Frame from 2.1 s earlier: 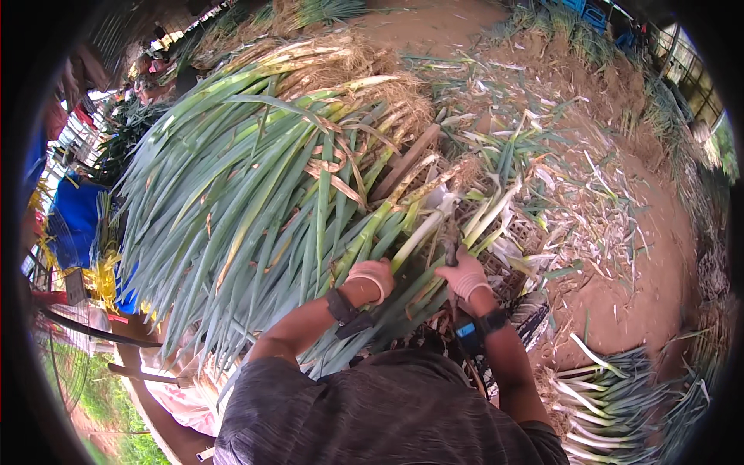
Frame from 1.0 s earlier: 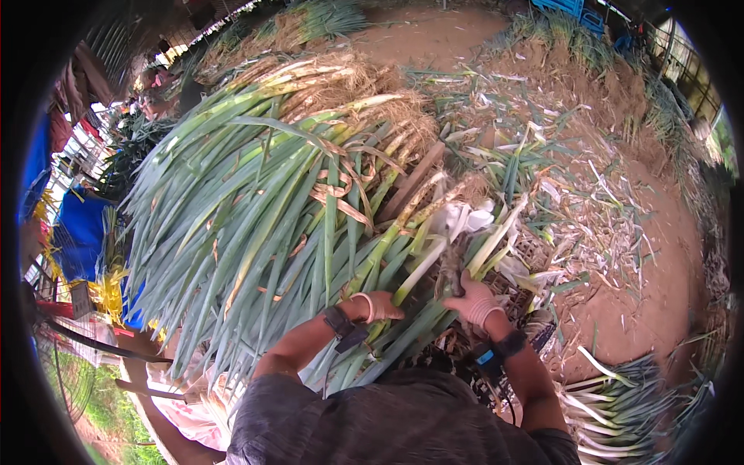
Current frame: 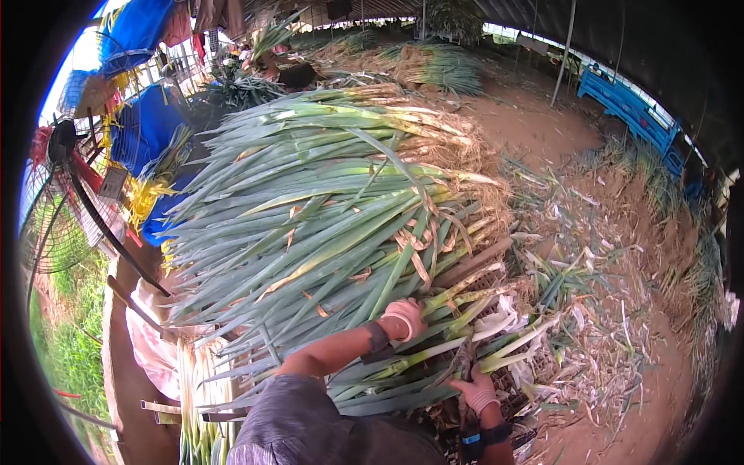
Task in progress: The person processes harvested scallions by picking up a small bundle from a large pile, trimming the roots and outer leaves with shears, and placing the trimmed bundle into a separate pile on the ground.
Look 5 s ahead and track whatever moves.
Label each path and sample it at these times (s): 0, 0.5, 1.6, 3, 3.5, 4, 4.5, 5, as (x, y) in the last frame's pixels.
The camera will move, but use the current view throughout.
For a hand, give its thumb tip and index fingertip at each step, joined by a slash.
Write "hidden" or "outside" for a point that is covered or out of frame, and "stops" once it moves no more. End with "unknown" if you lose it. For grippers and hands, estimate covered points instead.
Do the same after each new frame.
dark metal trimming tool: (466, 358) (468, 406) (490, 347) (436, 351) (451, 335) (466, 324) (458, 338) (447, 355)
bunch of white-stemmed scallions: (416, 349) (429, 362) (429, 349) (413, 350) (421, 341) (428, 334) (426, 336) (417, 342)
left hand: (427, 316)/(421, 302) (430, 349)/(430, 340) (433, 339)/(428, 325) (402, 336)/(406, 333) (427, 305)/(441, 295) (428, 305)/(425, 298) (433, 323)/(418, 304) (442, 320)/(427, 298)
right hand: (451, 381)/(476, 362) (454, 426)/(479, 405) (471, 361)/(499, 351) (424, 379)/(447, 355) (432, 356)/(459, 341) (446, 341)/(469, 335) (434, 363)/(468, 347) (427, 393)/(465, 361)

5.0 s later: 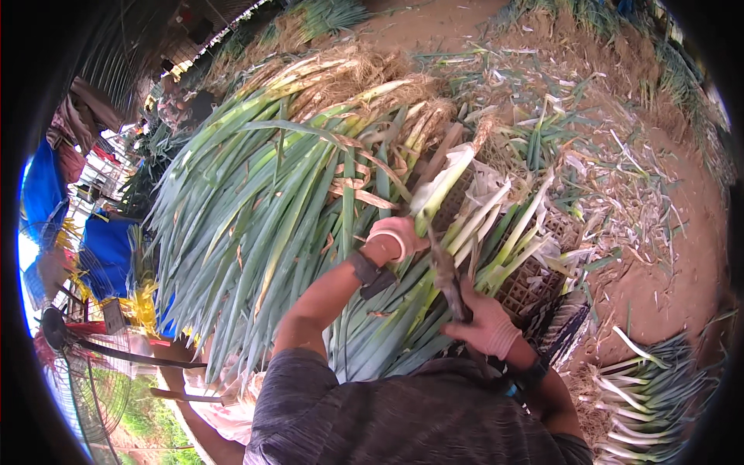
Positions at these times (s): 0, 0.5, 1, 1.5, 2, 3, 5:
dark metal trimming tool: (445, 274) (441, 293) (454, 236) (459, 212) (465, 181) (487, 204) hidden
bunch of white-stemmed scallions: (418, 273) (414, 282) (422, 269) (431, 263) (437, 256) (440, 263) (448, 277)
left hand: (429, 240)/(404, 226) (417, 242)/(408, 236) (421, 253)/(408, 240) (417, 261)/(412, 241) (423, 250)/(419, 234) (418, 252)/(417, 240) (460, 274)/(461, 280)
right hand: (445, 324)/(468, 270) (442, 336)/(459, 284) (446, 262)/(467, 246) (449, 236)/(472, 218) (455, 200)/(473, 193) (470, 217)/(482, 214) (496, 251)/(495, 250)

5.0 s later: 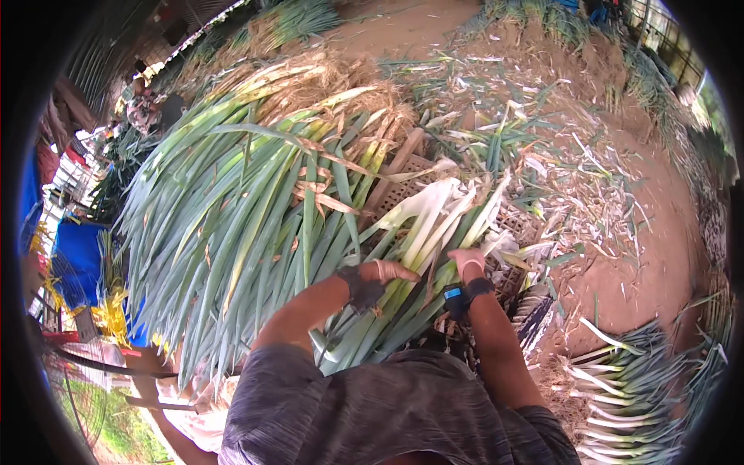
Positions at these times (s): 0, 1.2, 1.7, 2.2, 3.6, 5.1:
bunch of white-stemmed scallions: (407, 279) (331, 188) (192, 224) (403, 253) (348, 301) (348, 291)
clump of scallion skins and leaves: hidden hidden hidden hidden (477, 152) (479, 70)
left hand: (418, 274)/(420, 280) (341, 164)/(346, 157) (186, 139)/(196, 141) (395, 251)/(399, 238) (350, 297)/(375, 308) (362, 282)/(370, 281)
right hand: (454, 253)/(453, 252) (454, 232)/(448, 232) (521, 260)/(518, 258) (423, 216)/(406, 215) (498, 139)/(478, 144) (529, 41)/(518, 41)

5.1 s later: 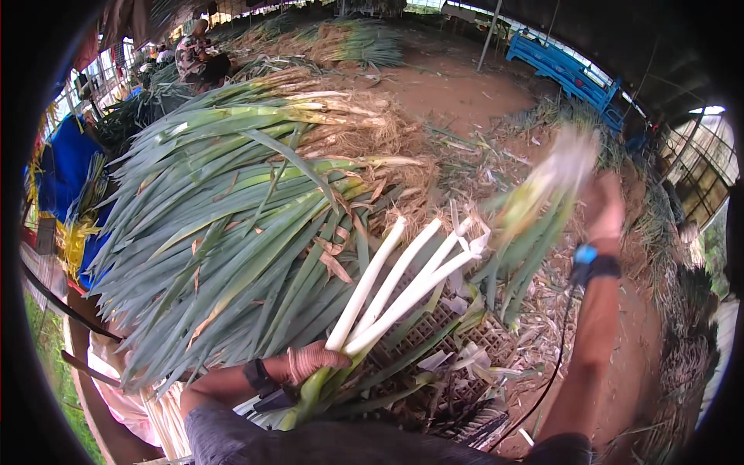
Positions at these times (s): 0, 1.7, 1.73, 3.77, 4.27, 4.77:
bunch of white-stemmed scallions: (331, 363) (532, 336) (538, 324) (494, 436) (621, 460) hidden
left hand: (350, 363)/(355, 359) (413, 325)/(426, 336) (417, 315)/(428, 323) (372, 275)/(375, 247) (352, 310)/(349, 289) (352, 321)/(348, 307)
right hand: (598, 198)/(587, 191) (657, 284)/(646, 257) (674, 279)/(666, 246) (486, 456)/(507, 438) outside unknown

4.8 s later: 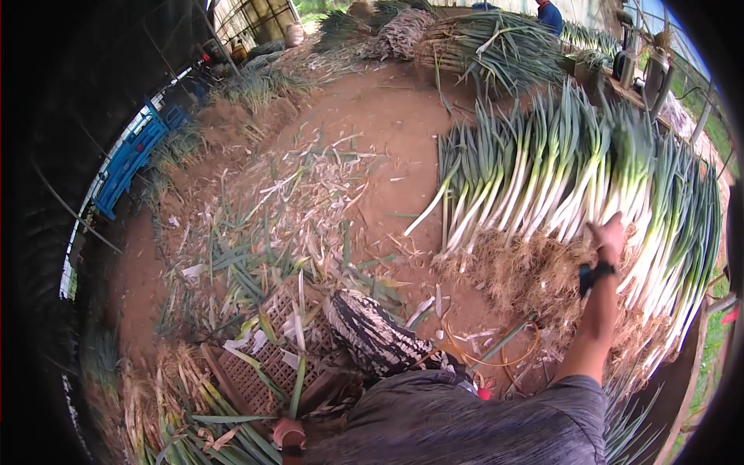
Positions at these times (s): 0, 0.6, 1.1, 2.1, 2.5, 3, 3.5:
bunch of white-stemmed scallions: (622, 198) (512, 202) hidden hidden hidden hidden hidden
bunch of scallions with dry outer leaves: hidden hidden hidden outside (187, 463) (257, 449) (296, 421)
loose green scallion leaf: (298, 386) (277, 409) (169, 346) hidden hidden hidden hidden
left hand: (295, 423)/(284, 425) (303, 450)/(301, 452) (121, 299)/(128, 302) (176, 438)/(176, 454) (176, 429)/(179, 445) (248, 412)/(245, 423) (305, 390)/(288, 387)
right hand: (588, 223)/(617, 212) (400, 311)/(389, 276) (323, 349)/(300, 316) (349, 372)/(331, 331) (346, 369)/(325, 331) stops

